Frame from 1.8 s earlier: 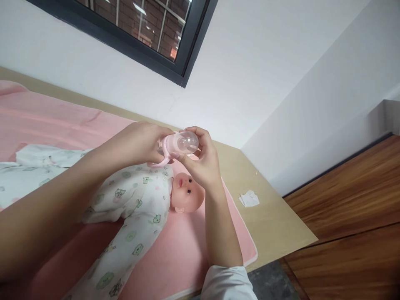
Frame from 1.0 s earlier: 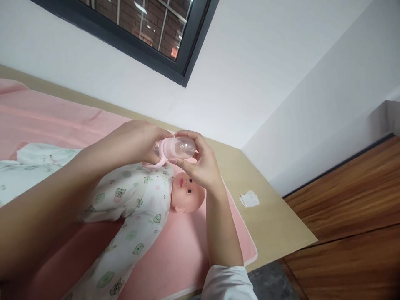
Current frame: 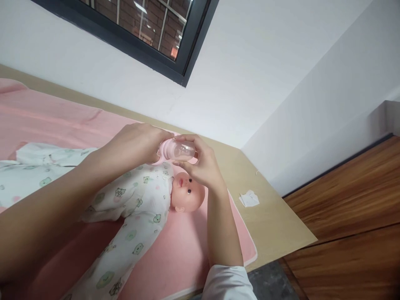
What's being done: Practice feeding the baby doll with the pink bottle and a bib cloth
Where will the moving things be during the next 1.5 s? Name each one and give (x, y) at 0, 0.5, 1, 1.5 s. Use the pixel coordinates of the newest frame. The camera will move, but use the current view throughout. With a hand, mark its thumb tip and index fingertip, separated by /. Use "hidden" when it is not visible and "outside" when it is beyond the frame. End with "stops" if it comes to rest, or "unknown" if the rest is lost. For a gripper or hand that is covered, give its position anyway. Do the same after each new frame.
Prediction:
pink baby bottle with handles: (164, 150) (151, 131) (124, 113) (115, 127)
clear plastic bottle cap: (184, 150) (212, 135) (213, 166) (212, 167)
left hand: (153, 151)/(166, 150) (141, 141)/(143, 137) (138, 126)/(122, 101) (122, 133)/(115, 119)
right hand: (170, 159)/(175, 140) (202, 140)/(213, 122) (209, 165)/(215, 161) (207, 166)/(216, 164)

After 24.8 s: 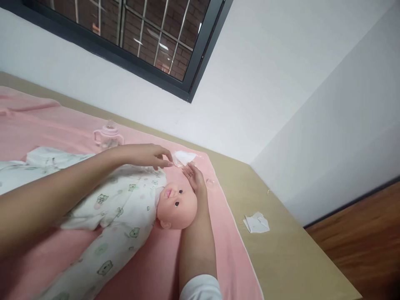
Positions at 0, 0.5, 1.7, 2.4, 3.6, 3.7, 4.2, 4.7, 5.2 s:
white bib cloth: (184, 157) (184, 157) (168, 168) (162, 159) (164, 204) (163, 205) (162, 203) stops
left hand: (173, 165)/(171, 163) (154, 153)/(156, 153) (152, 169)/(162, 154) (152, 143)/(164, 134) (162, 192)/(156, 191) (162, 193)/(157, 192) (159, 189)/(151, 188) (160, 186)/(150, 181) (159, 182)/(154, 182)
right hand: (190, 164)/(188, 163) (189, 164)/(187, 162) (167, 153)/(156, 153) (158, 152)/(164, 129) (187, 169)/(186, 170) (186, 170)/(186, 170) (188, 173)/(187, 172) (190, 173)/(189, 172) (191, 174)/(189, 172)

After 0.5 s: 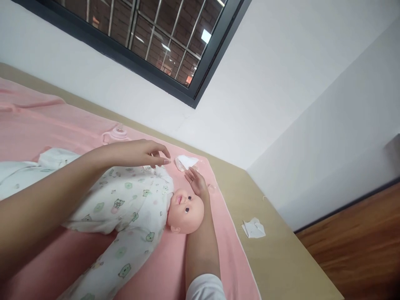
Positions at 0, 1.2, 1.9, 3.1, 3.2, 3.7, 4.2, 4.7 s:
white bib cloth: (188, 162) (175, 174) (171, 165) (169, 209) (168, 210) (168, 208) stops
left hand: (170, 162)/(168, 160) (167, 177)/(174, 161) (176, 156)/(182, 146) (174, 199)/(169, 198) (174, 199)/(169, 199) (171, 196)/(165, 195) (172, 193)/(164, 188) (170, 189)/(166, 189)
right hand: (193, 170)/(191, 168) (185, 164)/(175, 164) (179, 163)/(183, 142) (192, 175)/(190, 175) (191, 176)/(190, 176) (192, 178)/(191, 177) stops

